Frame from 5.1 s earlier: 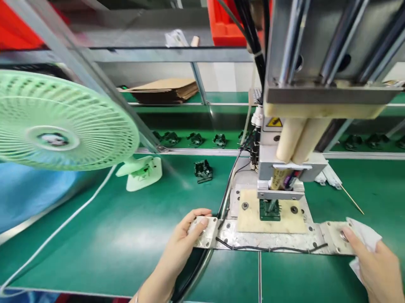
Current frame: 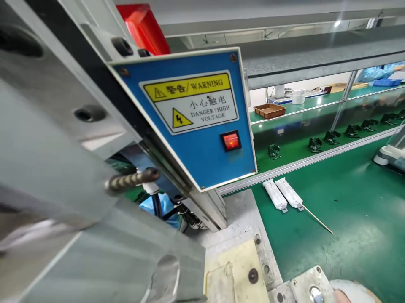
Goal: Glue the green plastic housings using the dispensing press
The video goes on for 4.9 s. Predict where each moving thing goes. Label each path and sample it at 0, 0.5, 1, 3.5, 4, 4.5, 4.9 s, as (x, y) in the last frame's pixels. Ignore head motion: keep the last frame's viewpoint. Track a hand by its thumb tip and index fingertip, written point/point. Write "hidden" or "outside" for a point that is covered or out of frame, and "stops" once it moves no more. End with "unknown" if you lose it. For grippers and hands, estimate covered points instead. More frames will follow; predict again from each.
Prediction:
white wiping cloth: hidden hidden (360, 291) (335, 262) (335, 264) (342, 271) (349, 274)
green plastic housing: hidden hidden outside (218, 302) stops

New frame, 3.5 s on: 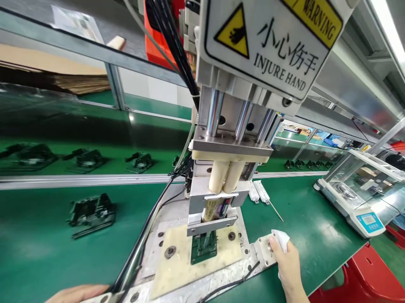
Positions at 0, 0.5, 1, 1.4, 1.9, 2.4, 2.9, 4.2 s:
white wiping cloth: (281, 239) (281, 239) (284, 244) (287, 245) (288, 245) (287, 244) (287, 244) hidden
green plastic housing: (204, 247) (204, 247) (204, 247) (204, 247) (204, 247) (204, 247) (204, 247) outside
right hand: (270, 238)/(271, 234) (270, 238)/(270, 234) (272, 240)/(274, 236) (273, 241)/(278, 238) (274, 241)/(278, 238) (274, 241)/(278, 238) (273, 242)/(277, 242) unknown

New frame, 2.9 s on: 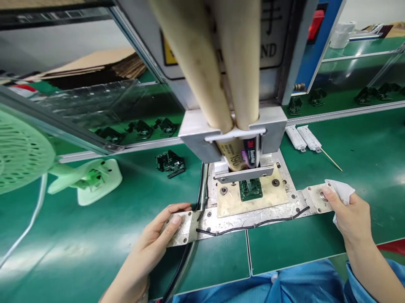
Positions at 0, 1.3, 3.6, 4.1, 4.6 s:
white wiping cloth: (342, 192) hidden hidden hidden (347, 200)
green plastic housing: (251, 189) (247, 235) hidden hidden hidden
left hand: (181, 214)/(187, 207) (252, 241)/(246, 224) unknown

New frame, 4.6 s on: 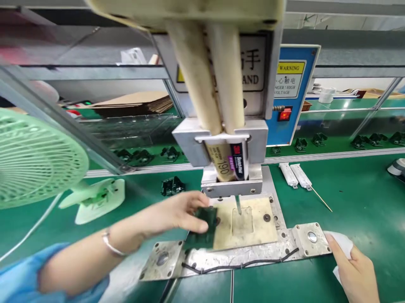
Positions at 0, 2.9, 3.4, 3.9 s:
white wiping cloth: (342, 246) hidden (329, 235) (328, 234)

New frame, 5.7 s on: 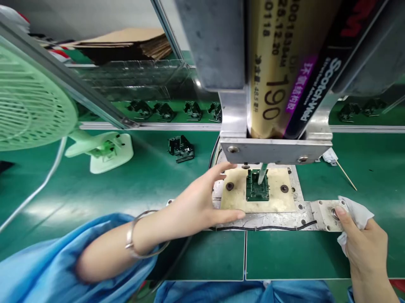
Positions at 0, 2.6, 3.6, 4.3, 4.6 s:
white wiping cloth: (357, 215) (345, 212) (345, 210) stops
green plastic housing: hidden (227, 214) (256, 187) stops
left hand: (239, 210)/(234, 168) (231, 220)/(232, 193) (196, 193)/(194, 173) (184, 199)/(191, 191) (184, 199)/(190, 192)
right hand: (335, 206)/(343, 204) (332, 205)/(328, 202) (330, 202)/(329, 200) (336, 202)/(333, 204) (332, 202)/(332, 206)

